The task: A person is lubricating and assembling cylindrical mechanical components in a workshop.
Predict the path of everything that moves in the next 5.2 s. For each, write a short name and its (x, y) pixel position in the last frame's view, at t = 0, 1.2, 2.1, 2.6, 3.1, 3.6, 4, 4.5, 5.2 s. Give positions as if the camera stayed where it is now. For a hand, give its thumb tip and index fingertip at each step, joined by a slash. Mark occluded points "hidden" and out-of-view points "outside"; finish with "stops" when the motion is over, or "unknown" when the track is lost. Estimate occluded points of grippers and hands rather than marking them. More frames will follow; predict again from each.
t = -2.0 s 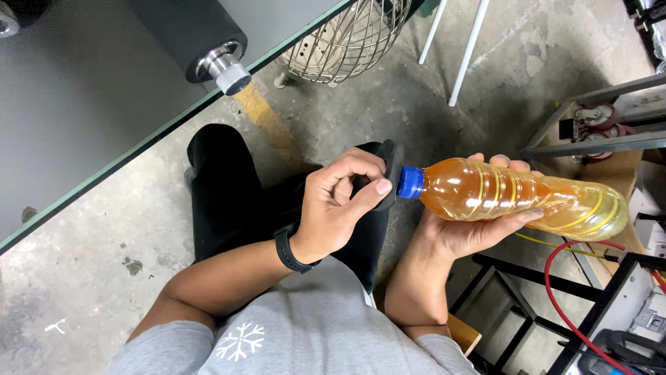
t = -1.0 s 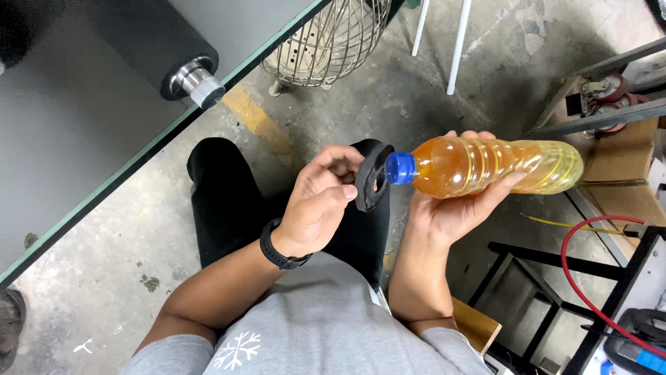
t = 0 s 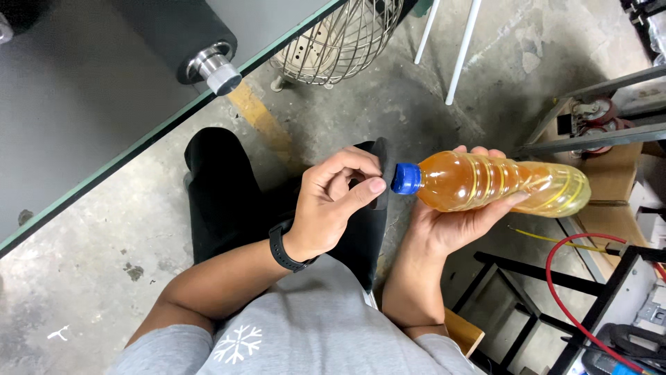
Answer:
plastic bottle of amber liquid with blue cap: (492, 183) (516, 192) (482, 173) (488, 183) (493, 187) (504, 197) (509, 190) (471, 170) (495, 171)
black foam ring: (381, 173) (381, 184) (380, 182) (377, 173) (377, 172) (377, 172) (379, 180) (376, 177) (365, 168)
left hand: (385, 181)/(380, 178) (386, 198)/(381, 193) (380, 177)/(384, 167) (379, 181)/(376, 172) (379, 181)/(375, 175) (378, 181)/(374, 175) (380, 196)/(373, 190) (370, 176)/(369, 169) (360, 172)/(357, 162)
right hand: (509, 193)/(500, 165) (527, 203)/(521, 168) (508, 178)/(487, 150) (509, 190)/(493, 160) (506, 194)/(493, 165) (513, 204)/(507, 173) (521, 195)/(515, 165) (498, 171)/(477, 148) (536, 184)/(513, 151)

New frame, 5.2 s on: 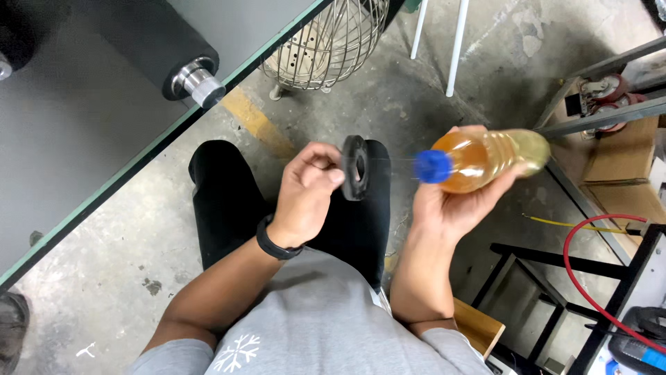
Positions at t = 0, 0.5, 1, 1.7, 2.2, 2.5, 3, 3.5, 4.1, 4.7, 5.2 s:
plastic bottle of amber liquid with blue cap: (481, 159) (409, 148) (381, 70) outside outside outside stops
black foam ring: (355, 168) (293, 169) (90, 148) (67, 126) stops
black foam-wrapped metal cylinder: (154, 36) (154, 36) (154, 36) (154, 36) (154, 36) (154, 36) outside outside (294, 159) (332, 183) (328, 178)
left hand: (343, 172)/(340, 163) (268, 183)/(276, 154) (114, 181)/(15, 141) (1, 192)/outside (9, 180)/outside (48, 174)/outside outside outside (323, 200)/(301, 142) (355, 213)/(333, 139) (344, 204)/(323, 138)
right hand: (522, 169)/(498, 137) (433, 144)/(403, 144) (404, 50)/(378, 59) outside outside (384, 101)/(383, 102) (363, 162)/(376, 156) (371, 164)/(380, 159) (360, 177)/(369, 147) (347, 192)/(350, 166) (336, 186)/(336, 161)

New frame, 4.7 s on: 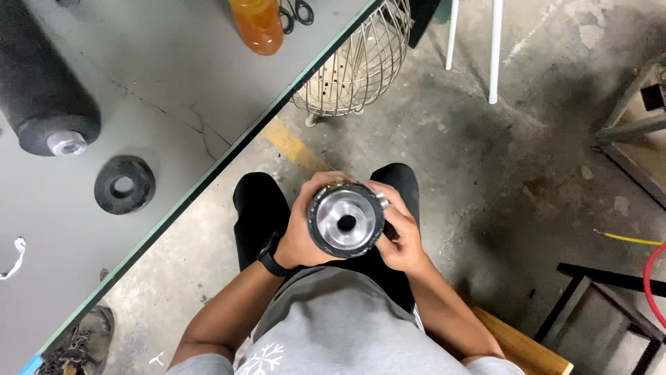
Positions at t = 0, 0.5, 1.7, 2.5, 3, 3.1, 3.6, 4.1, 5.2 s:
plastic bottle of amber liquid with blue cap: (256, 16) (256, 16) (370, 103) (398, 202) (400, 208) (402, 202) (407, 205) (400, 207) (367, 208)
black foam-wrapped metal cylinder: (346, 220) (342, 214) (275, 243) (321, 240) (321, 228) (323, 229) (327, 226) (320, 223) (295, 227)
left hand: (365, 252)/(338, 182) (355, 242)/(332, 180) (287, 279)/(275, 211) (323, 276)/(333, 209) (326, 254)/(324, 197) (329, 255)/(326, 198) (340, 255)/(323, 192) (342, 247)/(308, 192) (319, 245)/(274, 200)
right hand: (360, 228)/(361, 204) (352, 222)/(350, 198) (362, 141)/(379, 67) (407, 199)/(396, 170) (411, 205)/(404, 175) (415, 200)/(406, 170) (427, 210)/(414, 173) (419, 220)/(405, 173) (393, 236)/(367, 179)

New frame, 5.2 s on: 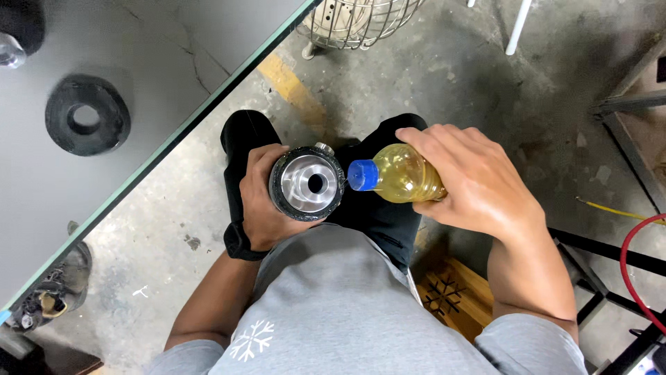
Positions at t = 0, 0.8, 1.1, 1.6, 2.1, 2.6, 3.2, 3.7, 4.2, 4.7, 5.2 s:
plastic bottle of amber liquid with blue cap: (409, 174) (408, 179) (402, 194) (402, 194) (399, 190) (398, 180) (395, 190) (381, 172) (356, 146) (356, 149) (364, 177)
black foam-wrapped metal cylinder: (307, 184) (312, 182) (303, 183) (305, 186) (302, 190) (305, 190) (297, 186) (281, 191) (257, 162) (259, 156) (264, 169)
left hand: (332, 206)/(284, 151) (326, 206)/(292, 149) (332, 199)/(287, 152) (337, 211)/(283, 145) (334, 211)/(289, 156) (331, 211)/(282, 150) (334, 204)/(278, 156) (324, 205)/(245, 162) (304, 175)/(219, 139) (275, 191)/(229, 124) (285, 206)/(250, 135)
right hand: (417, 202)/(401, 135) (420, 208)/(404, 141) (411, 222)/(395, 158) (411, 226)/(393, 155) (410, 216)/(393, 152) (414, 209)/(395, 143) (407, 220)/(387, 153) (402, 200)/(375, 135) (377, 180)/(346, 106) (377, 181)/(346, 108) (382, 209)/(351, 140)

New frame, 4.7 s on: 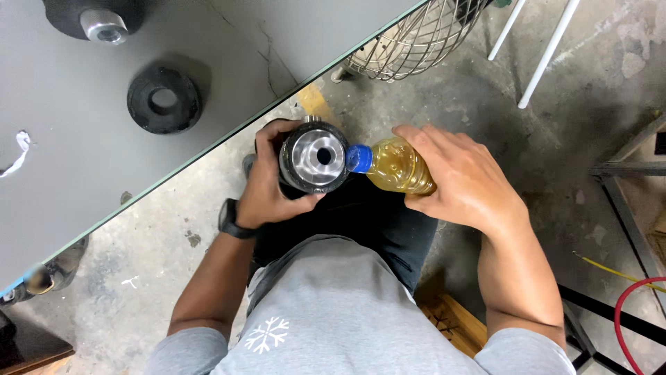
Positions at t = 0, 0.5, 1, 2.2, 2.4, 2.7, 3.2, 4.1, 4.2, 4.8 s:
plastic bottle of amber liquid with blue cap: (401, 167) (405, 193) (398, 202) (398, 189) (394, 181) (391, 202) (388, 201) (379, 197) (381, 203) (382, 191)
black foam-wrapped metal cylinder: (314, 158) (315, 171) (312, 171) (306, 163) (308, 163) (304, 160) stops
left hand: (322, 192)/(293, 125) (328, 208)/(308, 138) (333, 203)/(304, 138) (332, 199)/(287, 127) (333, 197)/(285, 122) (316, 187)/(279, 118) (325, 185)/(289, 131) (325, 193)/(279, 128) (321, 184)/(279, 127) (319, 184)/(284, 131)
right hand: (414, 198)/(398, 128) (416, 225)/(400, 157) (412, 229)/(394, 168) (410, 220)/(394, 156) (408, 212)/(392, 150) (399, 230)/(384, 167) (395, 229)/(379, 166) (389, 229)/(375, 164) (388, 231)/(370, 169) (391, 219)/(376, 160)

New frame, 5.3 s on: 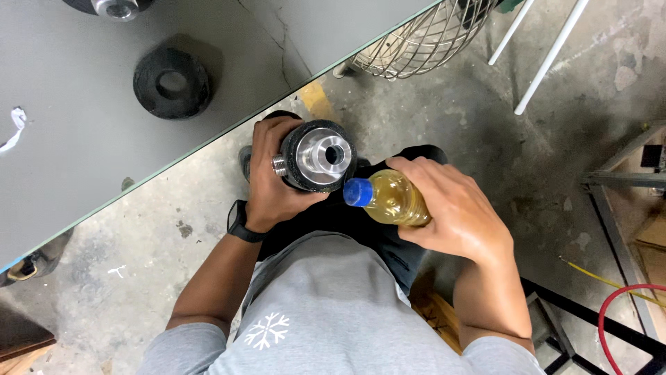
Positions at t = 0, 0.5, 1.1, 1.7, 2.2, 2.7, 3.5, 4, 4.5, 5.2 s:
plastic bottle of amber liquid with blue cap: (396, 198) (403, 188) (395, 195) (400, 190) (394, 200) (398, 191) (405, 186) (414, 187) (394, 206) (397, 197)
left hand: (333, 180)/(303, 126) (344, 193)/(297, 123) (342, 185)/(296, 125) (345, 190)/(296, 126) (340, 188)/(295, 129) (320, 188)/(286, 120) (342, 191)/(303, 136) (339, 185)/(301, 139) (339, 173)/(291, 131) (339, 176)/(283, 124)
right hand: (403, 228)/(390, 166) (411, 219)/(404, 157) (403, 227)/(395, 160) (412, 224)/(404, 157) (407, 233)/(391, 167) (407, 225)/(396, 160) (415, 220)/(403, 159) (426, 224)/(414, 156) (406, 238)/(390, 172) (404, 233)/(390, 164)

